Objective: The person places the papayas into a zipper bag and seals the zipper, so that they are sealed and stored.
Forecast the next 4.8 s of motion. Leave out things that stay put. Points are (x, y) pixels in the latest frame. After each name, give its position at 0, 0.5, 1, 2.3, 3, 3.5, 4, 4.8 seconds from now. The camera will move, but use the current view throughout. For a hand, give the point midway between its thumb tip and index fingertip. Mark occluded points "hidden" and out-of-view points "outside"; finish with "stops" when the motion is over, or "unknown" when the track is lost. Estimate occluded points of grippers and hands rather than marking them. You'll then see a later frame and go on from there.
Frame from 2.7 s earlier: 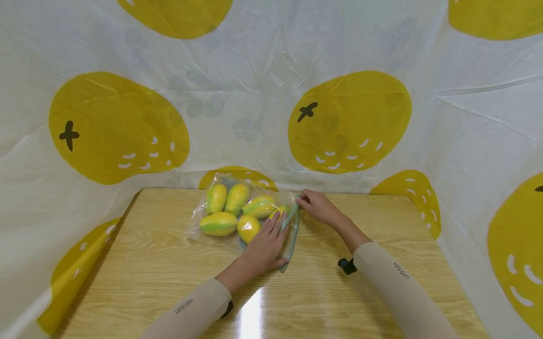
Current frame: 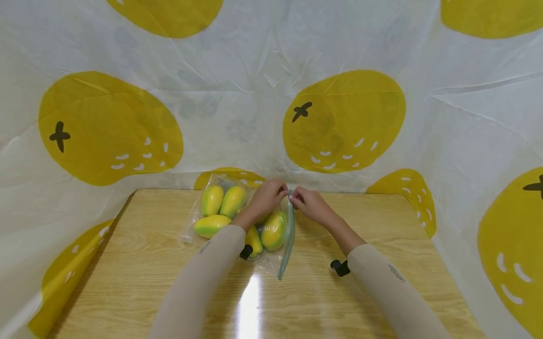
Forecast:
clear zipper bag of yellow papayas: (241, 220) (243, 220) (244, 219) (250, 220) (251, 222) (252, 222) (252, 222) (271, 225)
left hand: (293, 194) (291, 188) (286, 181) (287, 178) (285, 185) (261, 185) (220, 198) (237, 214)
right hand: (297, 202) (297, 211) (297, 224) (310, 263) (311, 215) (302, 207) (301, 209) (324, 212)

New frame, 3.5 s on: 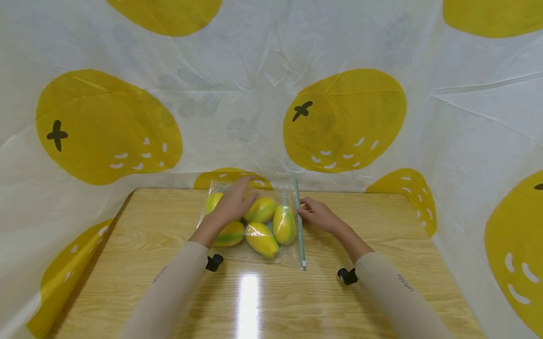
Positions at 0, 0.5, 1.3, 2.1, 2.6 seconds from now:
clear zipper bag of yellow papayas: (252, 222) (252, 222) (271, 225) (287, 220) (286, 218)
left hand: (261, 185) (220, 198) (237, 214) (252, 209) (251, 206)
right hand: (302, 207) (302, 208) (325, 212) (338, 206) (337, 204)

